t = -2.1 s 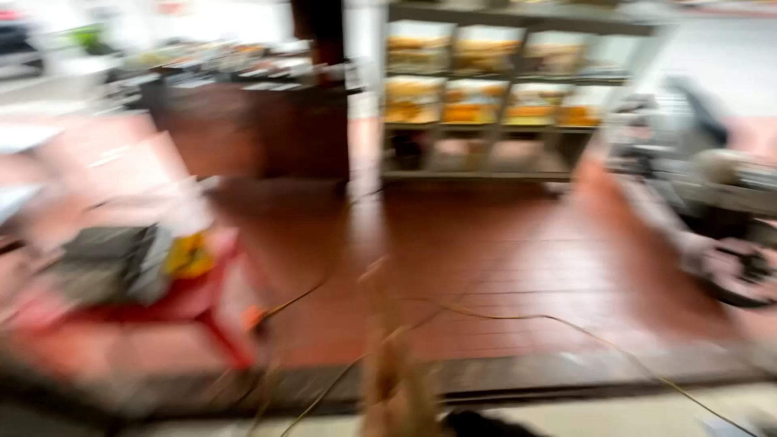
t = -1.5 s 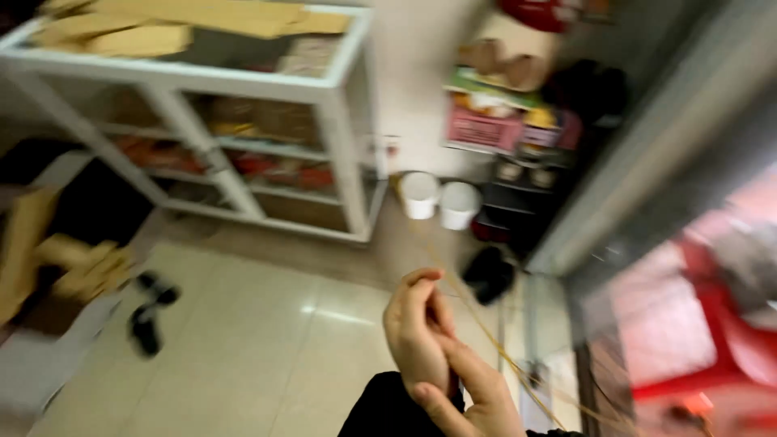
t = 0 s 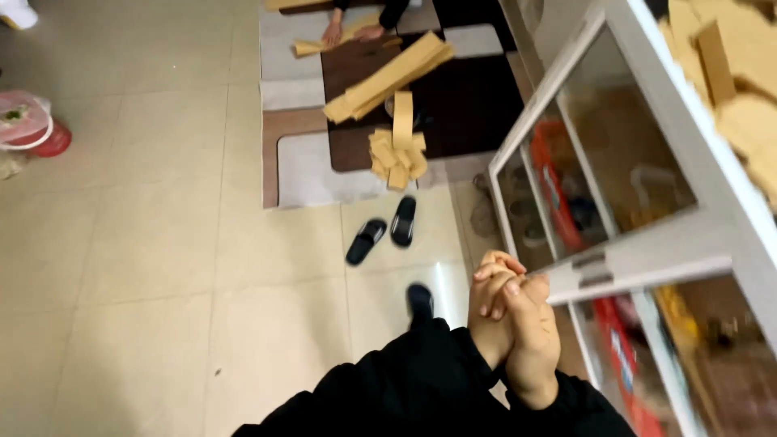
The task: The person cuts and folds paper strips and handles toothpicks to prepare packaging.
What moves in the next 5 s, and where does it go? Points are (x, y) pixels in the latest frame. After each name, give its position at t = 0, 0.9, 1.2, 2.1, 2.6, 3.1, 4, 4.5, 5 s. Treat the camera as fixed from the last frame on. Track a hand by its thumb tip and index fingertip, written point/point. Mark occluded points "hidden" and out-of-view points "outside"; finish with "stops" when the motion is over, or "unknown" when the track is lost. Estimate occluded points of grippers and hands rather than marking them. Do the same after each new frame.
left hand: (524, 282)/(516, 276) (491, 109)/(493, 124) (459, 97)/(462, 98) outside outside outside outside stops
right hand: (511, 284)/(501, 307) (480, 77)/(474, 99) (529, 36)/(524, 49) outside outside outside outside outside outside

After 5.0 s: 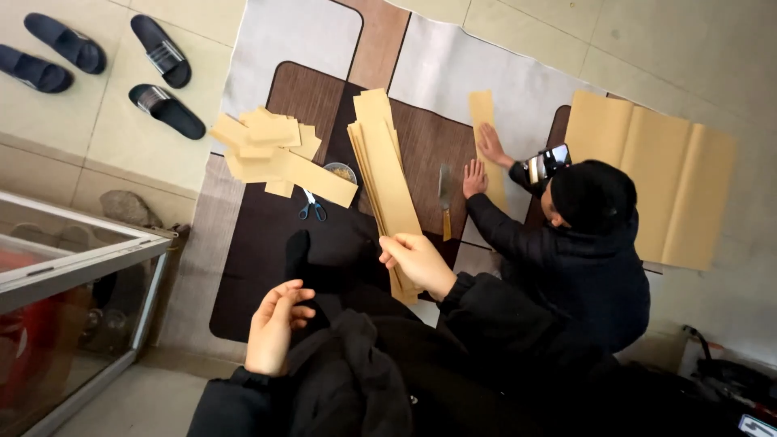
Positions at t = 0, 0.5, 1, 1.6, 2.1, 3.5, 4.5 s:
short tan paper strip: (314, 178) (314, 178) (314, 178) (314, 178) (314, 178) (312, 180) (302, 192)
left hand: (291, 292)/(301, 283) (290, 288)/(300, 280) (241, 278)/(253, 274) (234, 295)/(220, 257) (259, 207)/(255, 201) (288, 184)/(295, 188) (273, 189)/(274, 194)
right hand: (383, 240)/(383, 259) (373, 258)/(371, 275) (330, 288)/(328, 305) (306, 319)/(339, 301) (483, 205)/(491, 197) (350, 209)/(349, 207) (343, 217)/(340, 220)

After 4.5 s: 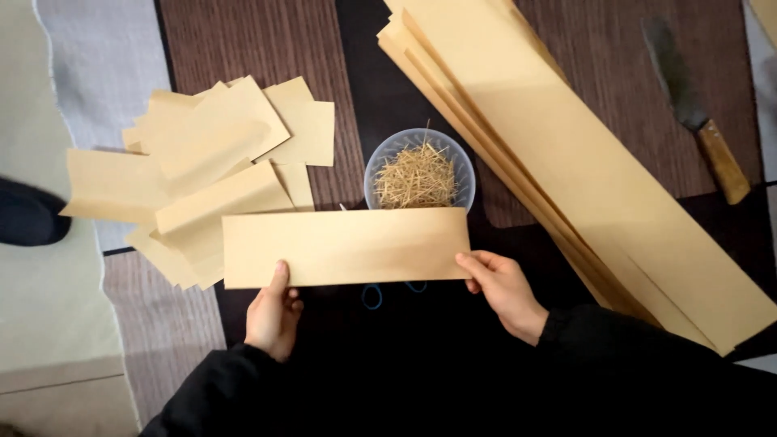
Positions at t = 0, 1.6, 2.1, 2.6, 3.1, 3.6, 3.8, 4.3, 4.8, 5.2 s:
short tan paper strip: (346, 248) (409, 215) outside outside outside (283, 172) (268, 146) (245, 178) (277, 217) (326, 219)
scissors with blue and black handles: (388, 293) (388, 293) (388, 293) (388, 293) (388, 293) (423, 234) (421, 235) (433, 280) (511, 334) (553, 282)
right hand: (462, 258)/(454, 266) (432, 243)/(436, 246) unknown

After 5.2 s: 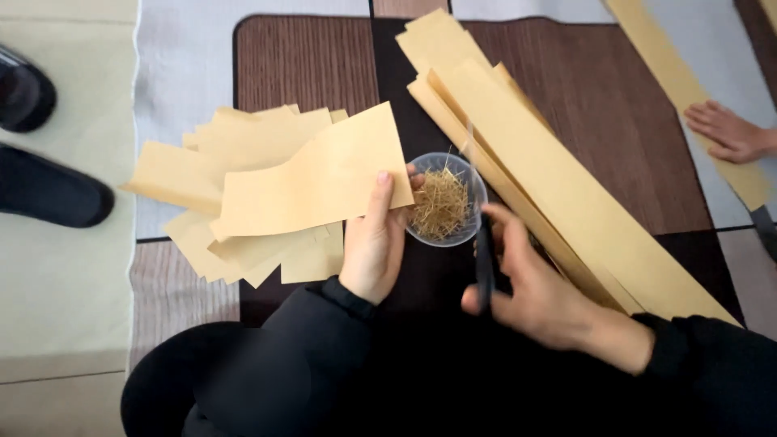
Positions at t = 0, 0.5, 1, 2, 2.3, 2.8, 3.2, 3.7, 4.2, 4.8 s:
short tan paper strip: (316, 185) (333, 192) (333, 200) (334, 206) (333, 203) (334, 209) (338, 214) (338, 219) stops
scissors with blue and black handles: (482, 225) (456, 249) (446, 242) (448, 235) (444, 235) (459, 236) stops
left hand: (381, 178)/(399, 166) (403, 198)/(419, 186) (406, 206)/(431, 199) (414, 213)/(436, 208) (413, 213)/(426, 213) (427, 211)/(440, 213) (429, 211)/(442, 213) (429, 211)/(440, 213) (431, 212)/(443, 219) (432, 212)/(444, 219)
right hand: (471, 289)/(485, 206) (442, 333)/(459, 250) (431, 325)/(455, 239) (439, 309)/(464, 228) (440, 309)/(455, 231) (460, 290)/(466, 232) (462, 286)/(465, 231) stops

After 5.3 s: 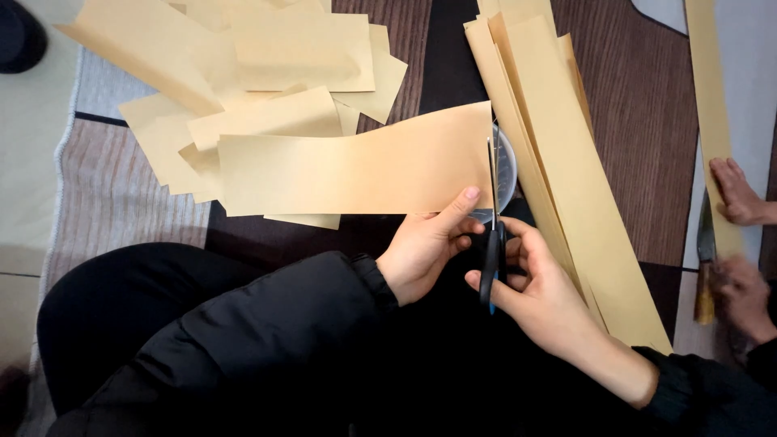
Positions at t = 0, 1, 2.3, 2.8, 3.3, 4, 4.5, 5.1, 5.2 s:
left hand: (470, 192)/(476, 202) (470, 194)/(474, 204) (458, 183)/(473, 189) stops

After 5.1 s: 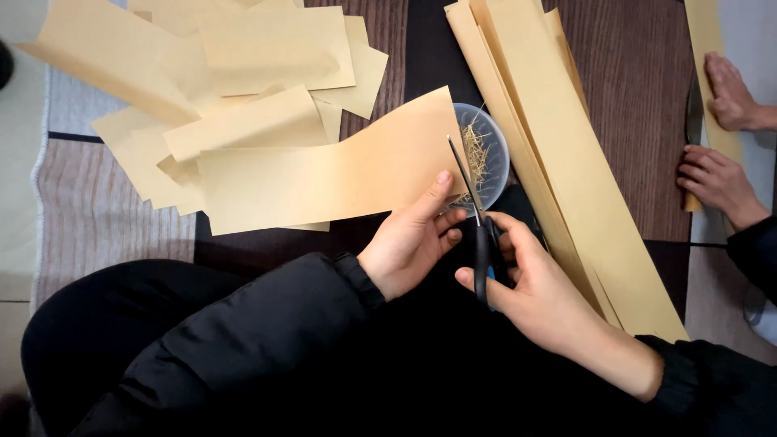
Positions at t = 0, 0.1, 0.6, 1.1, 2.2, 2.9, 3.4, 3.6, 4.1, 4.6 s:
short tan paper strip: (334, 178) (334, 179) (332, 181) (333, 182) (335, 199) stops
left hand: (441, 177)/(457, 183) (440, 176)/(456, 182) (439, 175)/(457, 183) (438, 178)/(457, 185) (440, 198)/(458, 208) (440, 196)/(458, 207) (441, 198)/(459, 208) (441, 198)/(458, 208) (440, 197)/(457, 208) (447, 207)/(465, 220)

